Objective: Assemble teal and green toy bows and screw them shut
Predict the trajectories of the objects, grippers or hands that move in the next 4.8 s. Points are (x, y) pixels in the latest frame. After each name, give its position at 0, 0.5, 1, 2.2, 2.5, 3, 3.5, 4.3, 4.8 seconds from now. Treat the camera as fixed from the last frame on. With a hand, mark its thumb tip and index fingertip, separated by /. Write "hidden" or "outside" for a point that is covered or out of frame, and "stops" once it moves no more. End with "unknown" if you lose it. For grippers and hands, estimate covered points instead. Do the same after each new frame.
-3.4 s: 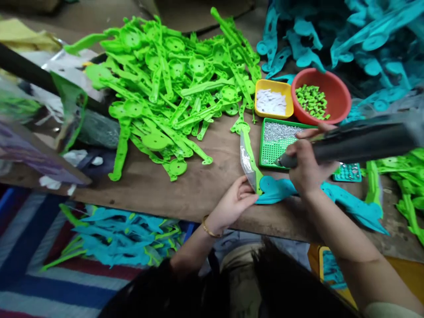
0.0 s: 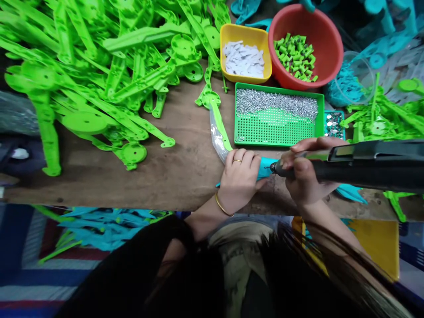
dark grey electric screwdriver: (358, 166) (364, 164) (370, 162) (386, 150) (359, 164) (359, 102) (342, 109) outside (360, 146)
teal and green toy bow: (291, 173) (291, 173) (291, 172) (286, 170) (280, 170) stops
left hand: (270, 177)/(260, 160) (269, 176)/(260, 160) (265, 176)/(258, 162) (268, 171)/(260, 163) (265, 170)/(261, 164) (253, 169)/(247, 157) (282, 189)/(273, 155) (283, 187)/(274, 160) (284, 186)/(274, 160)

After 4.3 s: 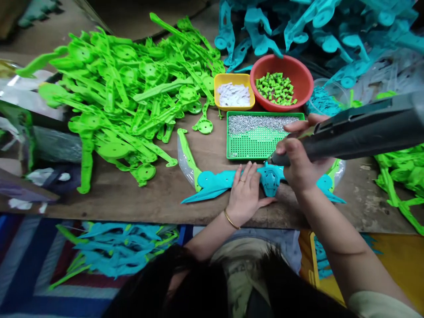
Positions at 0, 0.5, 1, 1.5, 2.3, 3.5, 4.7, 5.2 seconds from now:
dark grey electric screwdriver: (354, 133) (320, 153) (310, 104) (300, 110) hidden (352, 99) (322, 98) (366, 106)
teal and green toy bow: (270, 178) (268, 180) (270, 179) (270, 180) (271, 180) (257, 183) stops
left hand: (276, 198)/(263, 172) (276, 196)/(263, 172) (279, 198)/(264, 174) (278, 199)/(265, 173) (278, 199)/(265, 171) (279, 185)/(262, 173) stops
right hand: (285, 145)/(305, 123) (265, 161)/(276, 143) (273, 108)/(273, 103) (265, 112)/(268, 112) unknown

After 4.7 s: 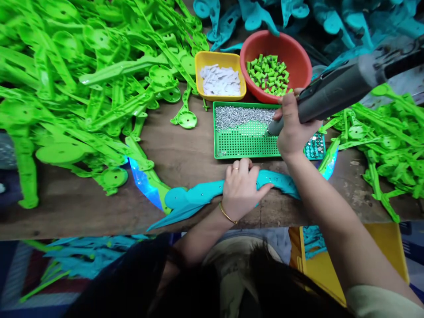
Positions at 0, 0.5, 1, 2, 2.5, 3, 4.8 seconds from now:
dark grey electric screwdriver: (328, 93) (389, 109) (374, 181) (319, 102) (394, 101) (397, 189) hidden
teal and green toy bow: (245, 185) (246, 184) (247, 185) (246, 184) (248, 182) (247, 184) (234, 179)
left hand: (271, 185)/(256, 174) (270, 184)/(257, 171) (271, 183)/(258, 169) (269, 183)/(256, 171) (270, 182)/(254, 169) (270, 182)/(257, 167) (295, 188)/(290, 193)
right hand: (286, 95)/(287, 99) (331, 108)/(333, 103) (316, 178)/(327, 162) (279, 103)/(281, 101) (331, 107)/(323, 100) (328, 182)/(337, 167) unknown

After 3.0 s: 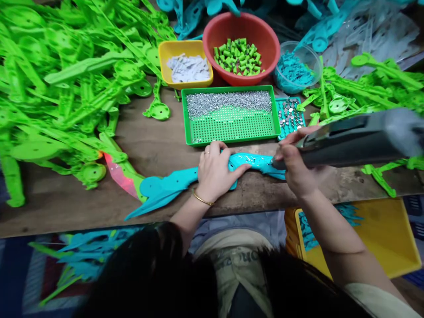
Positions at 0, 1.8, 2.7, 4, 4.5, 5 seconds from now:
dark grey electric screwdriver: (348, 141) hidden (301, 49) (390, 198) (386, 205) (379, 207)
teal and green toy bow: (224, 170) (207, 165) (208, 172) (209, 169) stops
left hand: (248, 165)/(235, 152) (272, 167)/(269, 175) (279, 178)/(278, 180) (279, 181)/(275, 177) stops

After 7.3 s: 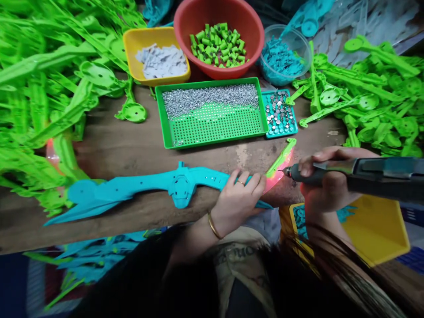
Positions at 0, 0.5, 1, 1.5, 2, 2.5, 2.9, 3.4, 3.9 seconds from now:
dark grey electric screwdriver: (364, 177) (348, 170) (293, 23) (267, 48) (361, 127) (388, 108) (386, 98) (350, 95) outside
teal and green toy bow: (181, 185) (181, 186) (177, 185) (176, 184) (177, 179) (178, 177) (184, 183) (170, 186) (147, 229)
left hand: (265, 209)/(266, 178) (268, 212)/(266, 178) (210, 167)/(195, 170) (209, 169)/(200, 170) (207, 166)/(197, 171) (206, 165)/(195, 170) (275, 215)/(269, 182) (160, 208)/(139, 181) (159, 228)/(146, 188)
right hand: (328, 177)/(348, 155) (292, 167)/(301, 155) (233, 38)/(246, 42) (229, 58)/(235, 60) (354, 111)/(372, 94) (338, 108)/(350, 103) (333, 102)/(336, 99) (296, 103)/(310, 97) (289, 245)/(297, 223)

